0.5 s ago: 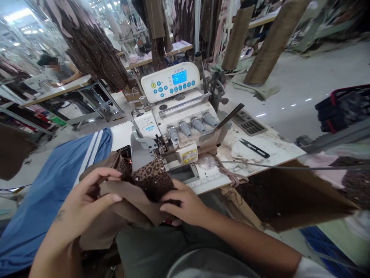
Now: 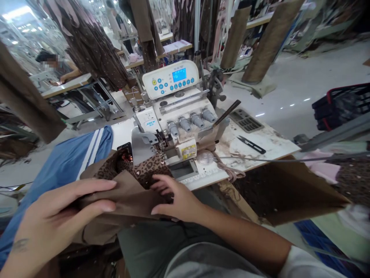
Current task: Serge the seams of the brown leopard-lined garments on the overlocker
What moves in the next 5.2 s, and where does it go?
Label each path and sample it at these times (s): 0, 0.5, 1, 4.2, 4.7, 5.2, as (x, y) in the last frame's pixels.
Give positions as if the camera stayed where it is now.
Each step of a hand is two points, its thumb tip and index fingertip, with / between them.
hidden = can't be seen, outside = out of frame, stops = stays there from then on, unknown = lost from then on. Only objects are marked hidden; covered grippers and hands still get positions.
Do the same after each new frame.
brown leopard-lined garment: (124, 197) (124, 198) (128, 197) (128, 179) (121, 180) (126, 170)
left hand: (104, 199)/(98, 181) (84, 217)/(81, 235) (148, 164)/(151, 164) unknown
right hand: (150, 212)/(151, 184) (160, 211)/(156, 206) (169, 217)/(180, 224) (164, 193)/(178, 204) (165, 191)/(181, 200) (167, 196)/(182, 207)

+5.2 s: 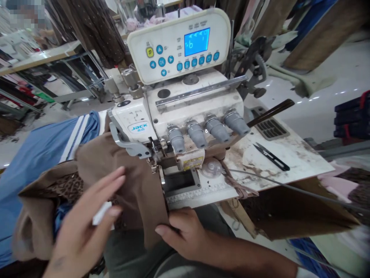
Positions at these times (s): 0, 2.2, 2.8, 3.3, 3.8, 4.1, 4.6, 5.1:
brown leopard-lined garment: (104, 185) (89, 223) (111, 259) outside (146, 231) (147, 237) (140, 235) (139, 227)
left hand: (113, 208)/(113, 178) (121, 269)/(119, 257) unknown
right hand: (158, 229)/(176, 239) (160, 185)/(158, 187) unknown

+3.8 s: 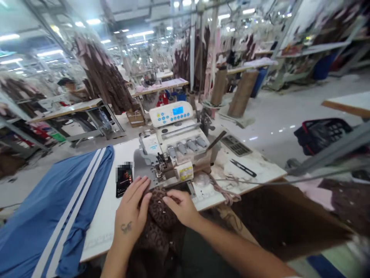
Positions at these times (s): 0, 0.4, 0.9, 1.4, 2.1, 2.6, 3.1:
brown leopard-lined garment: (157, 224) (158, 227) (153, 225) (148, 239) (132, 250) (147, 232) (149, 220)
left hand: (149, 196)/(151, 181) (150, 182)/(153, 172) (150, 182)/(148, 184) (117, 205)/(115, 207) (105, 253)/(114, 242) (143, 186)/(145, 189) (151, 183)/(148, 187)
right hand: (162, 196)/(164, 202) (165, 194)/(164, 198) (160, 203)/(164, 206) (165, 257)/(164, 239) outside/(128, 274) (162, 221)/(165, 230) (161, 238)/(176, 242)

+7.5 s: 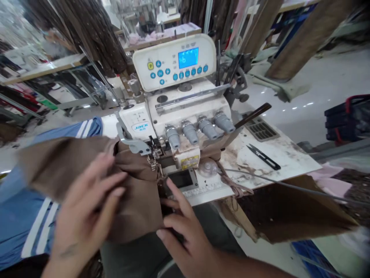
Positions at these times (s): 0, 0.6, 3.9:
brown leopard-lined garment: (119, 189) (136, 187) (127, 181)
right hand: (159, 226)/(161, 232) (157, 219)/(173, 227) (156, 256)/(170, 253)

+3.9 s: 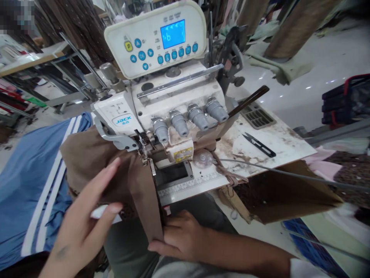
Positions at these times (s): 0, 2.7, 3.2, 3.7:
brown leopard-lined garment: (119, 178) (143, 264) (123, 257) (135, 214)
left hand: (118, 190)/(115, 160) (112, 237)/(110, 230) (89, 199)/(105, 190) (122, 183)/(127, 168)

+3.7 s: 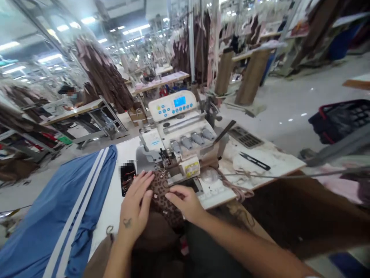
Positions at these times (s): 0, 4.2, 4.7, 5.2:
brown leopard-lined garment: (159, 220) (136, 225) (124, 212) (126, 213)
right hand: (165, 196)/(166, 200) (169, 215)/(187, 225) (171, 198)/(176, 206) (164, 201)/(174, 209)

